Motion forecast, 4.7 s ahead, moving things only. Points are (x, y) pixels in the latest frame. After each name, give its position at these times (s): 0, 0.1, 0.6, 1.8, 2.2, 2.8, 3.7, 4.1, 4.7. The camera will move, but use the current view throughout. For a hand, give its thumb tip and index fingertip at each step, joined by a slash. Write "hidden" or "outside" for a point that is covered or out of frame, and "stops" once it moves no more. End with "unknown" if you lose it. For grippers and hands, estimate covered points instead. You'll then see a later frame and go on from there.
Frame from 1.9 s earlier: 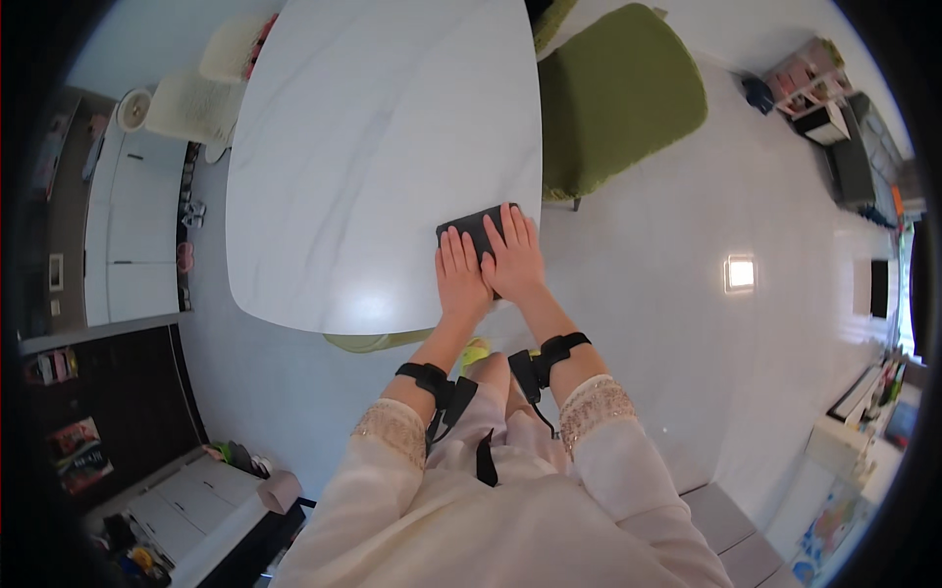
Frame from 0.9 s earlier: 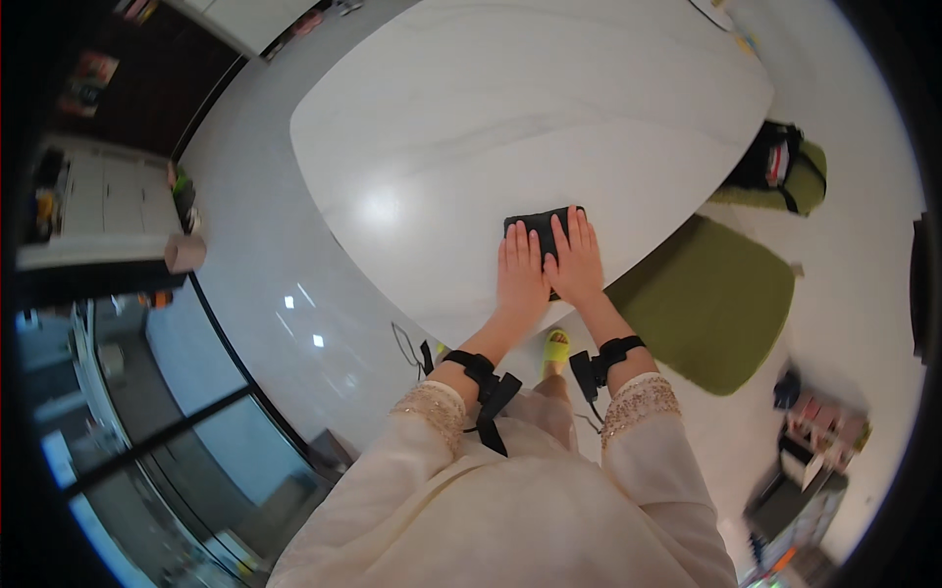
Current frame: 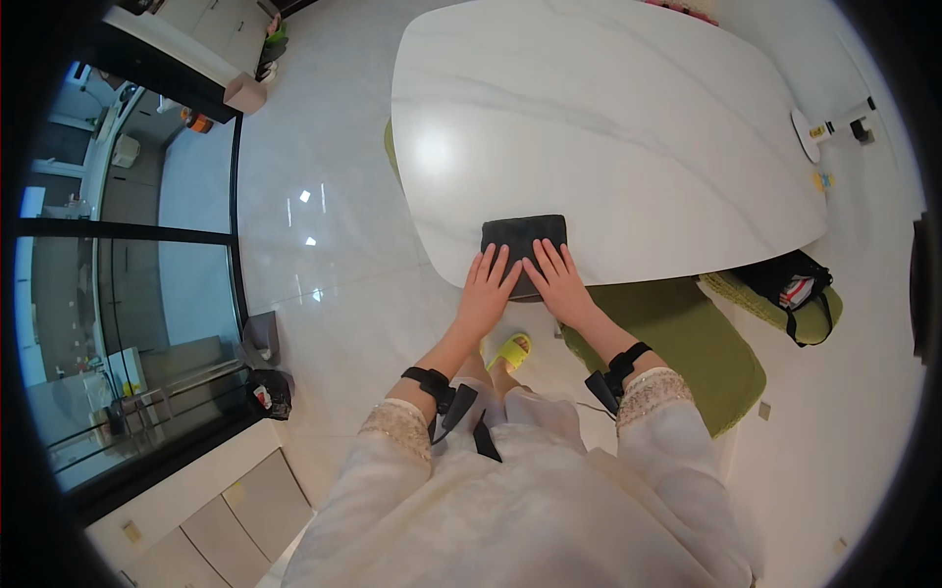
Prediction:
dark gray folded cleaning cloth: (524, 256) (523, 260) (528, 256) (490, 90) (495, 106) (528, 242) (543, 271) stops
green fabric-covered chair: (680, 345) (680, 345) (680, 345) (680, 345) (680, 345) (680, 345) (680, 345) (669, 354) (659, 447)
left hand: (502, 288)/(517, 261) (502, 289)/(514, 267) (491, 243)/(486, 200) (495, 129)/(485, 106) (497, 134)/(485, 112) (514, 243)/(503, 216) (608, 412)/(630, 376) (619, 403)/(652, 383) (617, 529)/(645, 510)
right hand: (542, 286)/(527, 259) (542, 291)/(527, 267) (557, 232)/(560, 200) (497, 119)/(494, 96) (499, 129)/(498, 107) (515, 241)/(515, 212) (692, 361)/(729, 357) (676, 381)/(677, 382) (660, 507)/(663, 506)

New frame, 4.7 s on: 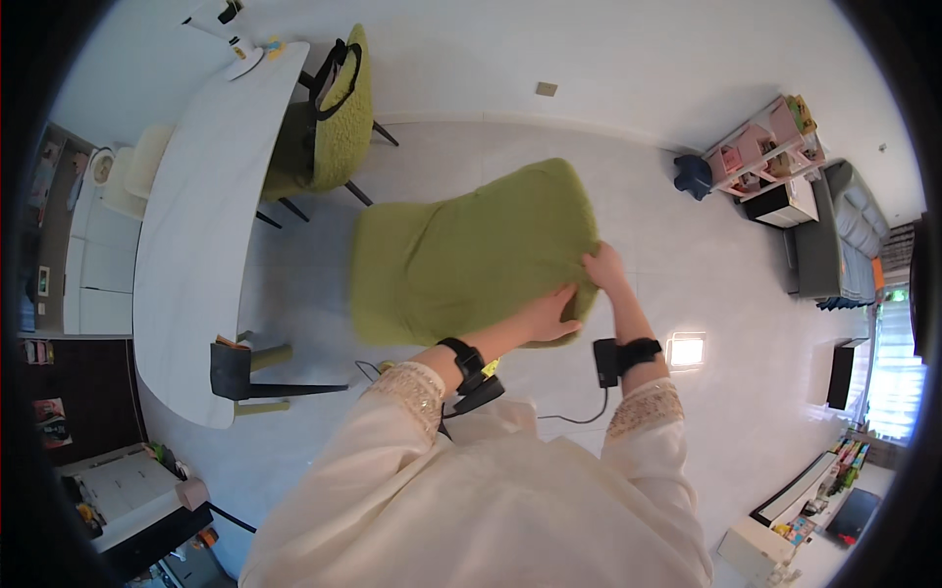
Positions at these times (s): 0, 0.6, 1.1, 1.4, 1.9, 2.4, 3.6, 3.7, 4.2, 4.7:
dark gray folded cleaning cloth: (230, 367) (230, 367) (230, 367) (230, 372) (211, 335) (179, 306) (203, 316) (214, 312) (229, 284) (197, 270)
green fabric-covered chair: (471, 262) (547, 267) (562, 248) (562, 248) (562, 248) hidden hidden hidden hidden hidden
left hand: (575, 327)/(569, 282) (605, 304)/(598, 260) (401, 257)/(375, 232) (267, 339)/(249, 335) (254, 324)/(236, 325) (216, 303)/(201, 308) (240, 312)/(223, 321) (252, 308)/(234, 318) (272, 281)/(254, 288) unknown
right hand: (584, 256)/(593, 249) (639, 258)/(662, 233) (412, 237)/(411, 196) (275, 314)/(265, 295) (247, 324)/(235, 315) (209, 303)/(199, 300) (233, 313)/(219, 311) (246, 309)/(230, 307) (268, 279)/(251, 276) (231, 268)/(217, 265)

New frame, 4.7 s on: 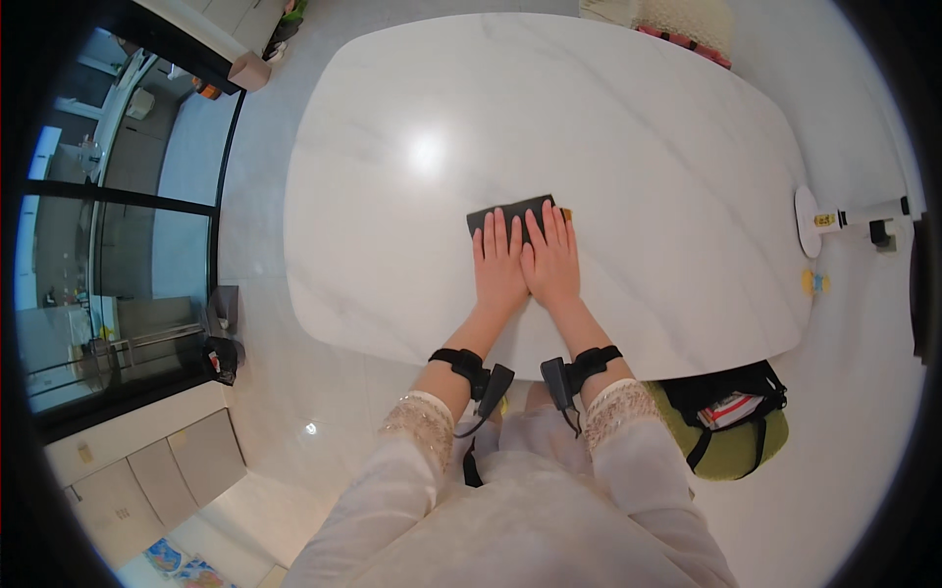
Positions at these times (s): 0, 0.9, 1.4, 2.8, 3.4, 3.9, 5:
dark gray folded cleaning cloth: (521, 245) (512, 127) (537, 223) (615, 247) (606, 135) (610, 159) (646, 339)
right hand: (528, 248)/(532, 215) (514, 135)/(515, 110) (537, 222)/(539, 190) (608, 256)/(618, 223) (600, 152)/(605, 125) (600, 174)/(609, 147) (639, 332)/(657, 311)

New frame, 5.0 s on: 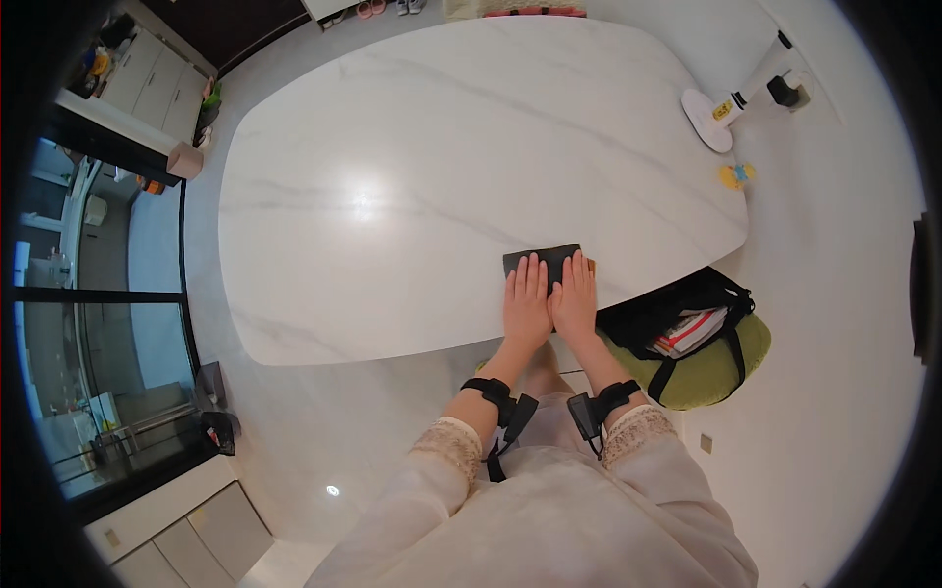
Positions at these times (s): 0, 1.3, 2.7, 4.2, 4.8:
dark gray folded cleaning cloth: (548, 287) (537, 117) (569, 267) (616, 117) (634, 211)
right hand: (556, 288)/(568, 261) (543, 112)/(547, 91) (573, 270)/(581, 242) (622, 113)/(629, 100) (643, 214)/(657, 200)

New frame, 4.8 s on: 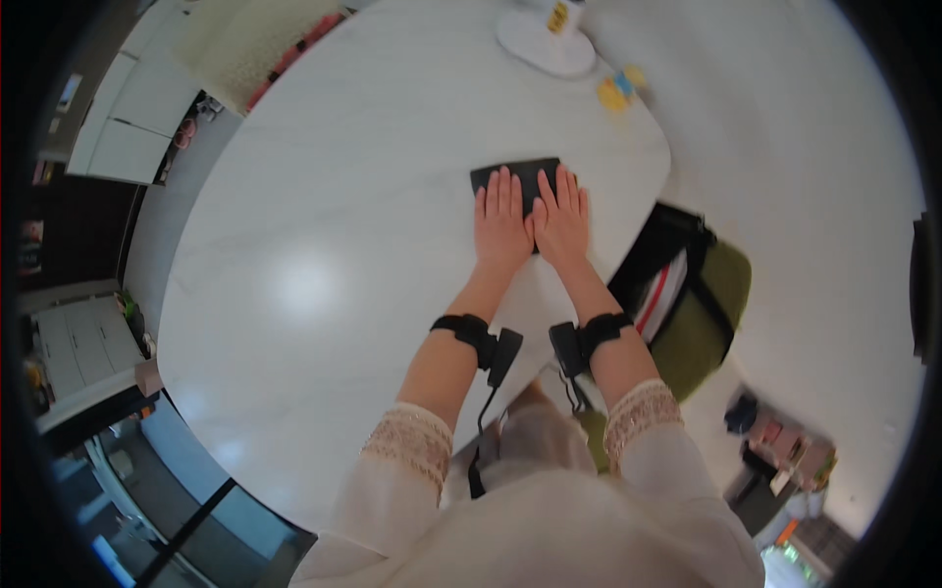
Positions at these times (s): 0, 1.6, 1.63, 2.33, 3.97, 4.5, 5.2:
dark gray folded cleaning cloth: (525, 206) (605, 168) (607, 166) (614, 142) (553, 250) (550, 158) (538, 128)
right hand: (537, 203)/(543, 174) (616, 176)/(629, 151) (618, 172)/(631, 149) (627, 143)/(629, 121) (562, 248)/(580, 216) (556, 155)/(565, 126) (536, 123)/(544, 101)

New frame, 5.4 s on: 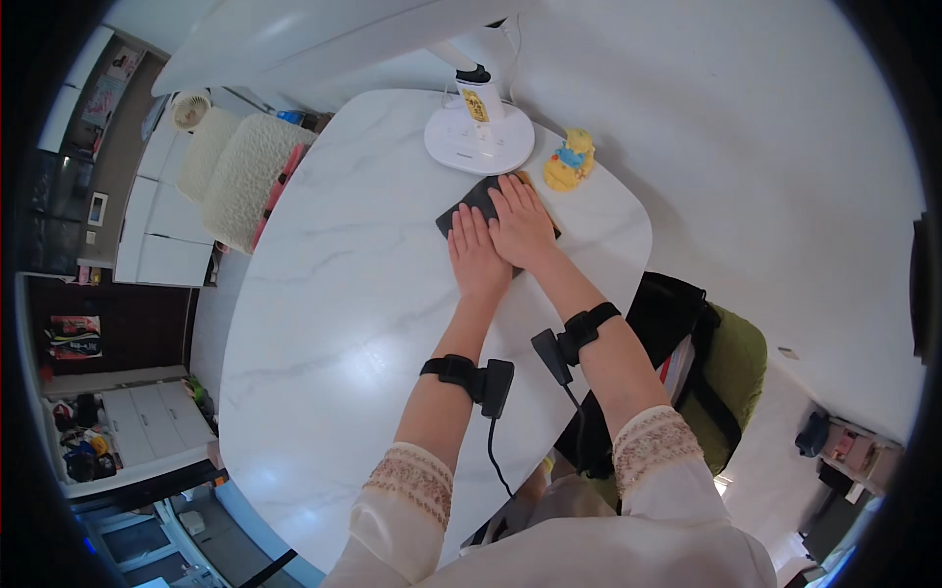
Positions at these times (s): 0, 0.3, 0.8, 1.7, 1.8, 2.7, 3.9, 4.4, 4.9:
dark gray folded cleaning cloth: (497, 223) (473, 234) (446, 284) (407, 435) (400, 454) (354, 489) (337, 450) (321, 511) (342, 536)
left hand: (497, 237)/(472, 209) (476, 250)/(448, 225) (452, 299)/(420, 280) (416, 445)/(387, 436) (410, 463)/(383, 457) (361, 490)/(347, 499) (340, 456)/(320, 445) (331, 514)/(313, 510) (350, 538)/(337, 536)
right hand: (492, 220)/(495, 190) (467, 229)/(463, 202) (440, 284)/(430, 256) (405, 438)/(383, 420) (398, 458)/(377, 443) (348, 492)/(331, 483) (331, 447)/(318, 426) (317, 515)/(302, 500) (343, 537)/(327, 529)

